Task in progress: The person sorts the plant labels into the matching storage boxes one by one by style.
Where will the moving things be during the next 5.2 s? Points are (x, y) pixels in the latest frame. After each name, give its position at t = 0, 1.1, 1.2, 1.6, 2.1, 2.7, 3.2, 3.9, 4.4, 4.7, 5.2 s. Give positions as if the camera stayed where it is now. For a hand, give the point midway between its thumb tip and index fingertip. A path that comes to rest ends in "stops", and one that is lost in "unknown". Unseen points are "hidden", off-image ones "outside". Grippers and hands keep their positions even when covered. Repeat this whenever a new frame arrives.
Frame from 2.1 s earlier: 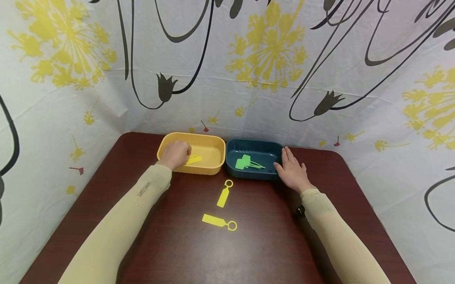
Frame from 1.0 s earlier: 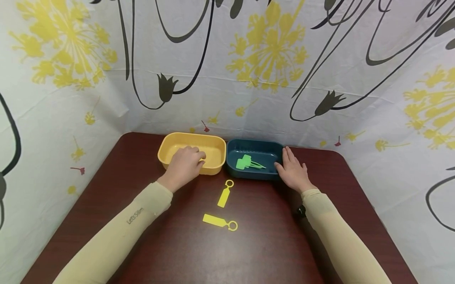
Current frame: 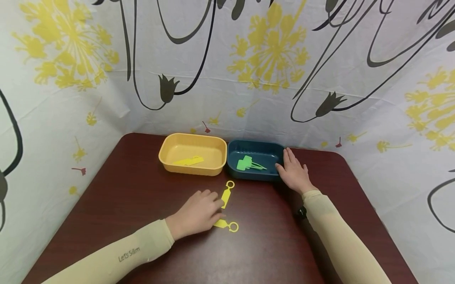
yellow plant label with ring: (221, 223) (221, 225) (221, 226) (221, 226) (221, 225) (223, 224) (221, 211) (213, 182) (204, 164) (200, 155) (193, 152)
left hand: (226, 213) (225, 228) (224, 227) (223, 225) (224, 225) (226, 225) (225, 213) (215, 184) (208, 167) (203, 158) (196, 153)

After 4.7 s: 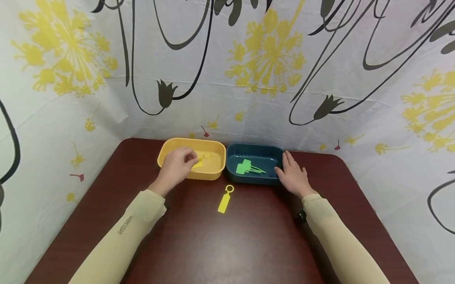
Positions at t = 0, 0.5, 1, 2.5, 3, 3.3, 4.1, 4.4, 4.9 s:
yellow plant label with ring: (198, 159) (192, 156) (192, 159) (189, 165) (189, 165) (189, 165) hidden hidden hidden
left hand: (201, 162) (194, 157) (191, 159) (187, 163) (188, 160) (190, 158) (200, 159) (205, 163) (219, 180)

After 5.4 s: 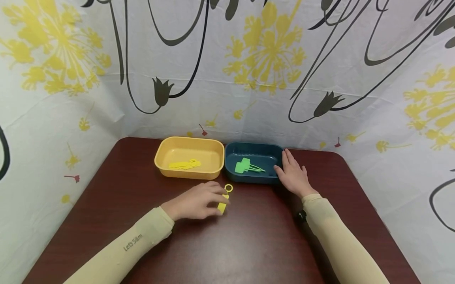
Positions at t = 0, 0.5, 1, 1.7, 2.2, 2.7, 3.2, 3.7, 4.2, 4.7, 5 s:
yellow plant label with ring: (225, 198) (225, 198) (224, 198) (221, 205) (220, 206) (220, 208) (221, 208) (221, 207) (218, 187) (203, 168) (199, 163)
left hand: (230, 209) (225, 218) (224, 221) (223, 218) (221, 209) (219, 208) (220, 209) (221, 208) (218, 189) (204, 170) (199, 164)

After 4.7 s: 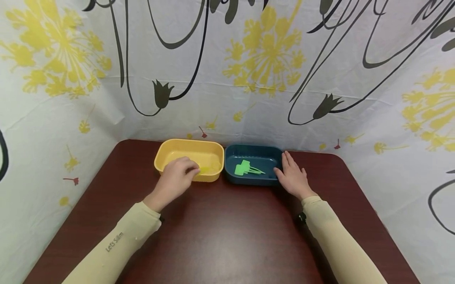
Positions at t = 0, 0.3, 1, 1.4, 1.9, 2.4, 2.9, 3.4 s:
yellow plant label with ring: (203, 170) (199, 165) (196, 155) (193, 157) (192, 165) stops
left hand: (204, 172) (198, 166) (196, 157) (192, 160) (188, 164) (188, 165) (186, 163) (192, 160)

